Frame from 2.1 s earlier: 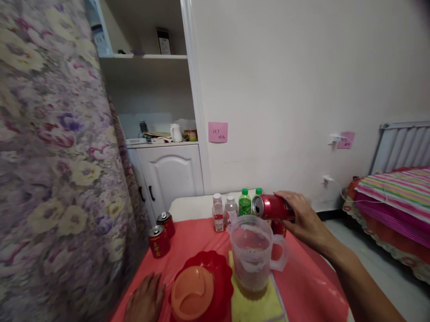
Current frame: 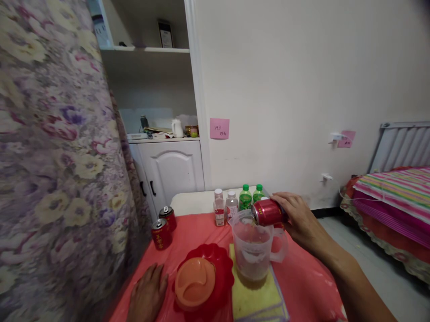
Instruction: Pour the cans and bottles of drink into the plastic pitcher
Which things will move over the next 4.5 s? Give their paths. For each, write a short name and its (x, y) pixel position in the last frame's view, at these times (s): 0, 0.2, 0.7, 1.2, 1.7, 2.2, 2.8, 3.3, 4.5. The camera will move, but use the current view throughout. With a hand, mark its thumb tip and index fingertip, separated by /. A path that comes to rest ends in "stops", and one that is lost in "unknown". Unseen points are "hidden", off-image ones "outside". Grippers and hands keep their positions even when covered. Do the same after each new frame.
right hand: (282, 215)/(269, 199) (283, 214)/(270, 199) (284, 214)/(270, 200) (282, 215)/(269, 201) (284, 214)/(268, 202) (286, 214)/(269, 201) (284, 214)/(268, 202) (284, 215)/(267, 202) (283, 207)/(261, 195)

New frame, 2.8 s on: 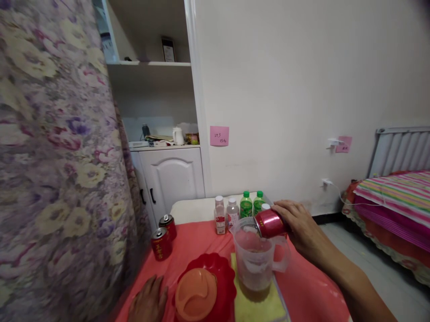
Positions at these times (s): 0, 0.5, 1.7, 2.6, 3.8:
red drink can: (271, 223) (269, 223) (267, 215) (260, 221) (266, 223)
right hand: (286, 221)/(269, 209) (286, 222)/(268, 209) (284, 214)/(263, 202) (271, 218)/(252, 210) (277, 220)/(260, 213)

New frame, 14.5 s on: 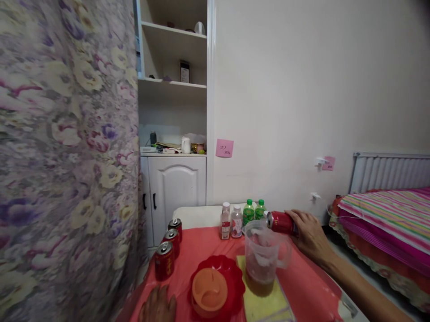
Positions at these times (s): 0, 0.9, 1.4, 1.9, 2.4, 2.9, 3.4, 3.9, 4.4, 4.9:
red drink can: (282, 223) (279, 218) (279, 215) stops
right hand: (294, 229)/(285, 213) (290, 225)/(283, 209) (292, 221)/(283, 206) (293, 219)/(282, 204) (294, 219)/(282, 204) (293, 218)/(282, 204) (292, 219)/(281, 205) (292, 220)/(281, 206) (293, 218)/(280, 204) (293, 214)/(281, 202)

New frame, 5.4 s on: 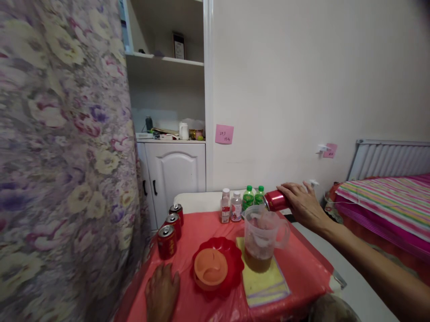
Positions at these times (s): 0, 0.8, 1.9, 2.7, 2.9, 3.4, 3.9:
red drink can: (277, 199) (274, 202) (275, 207) (278, 210) (277, 210) (277, 209) (294, 228)
left hand: (172, 272)/(169, 265) (172, 273)/(169, 266) (171, 290)/(170, 276) (172, 294)/(171, 282) stops
right hand: (291, 199)/(278, 189) (287, 199)/(271, 191) (287, 205)/(270, 197) (293, 206)/(274, 198) (293, 206)/(276, 199) (291, 208)/(277, 199) (293, 245)/(292, 218)

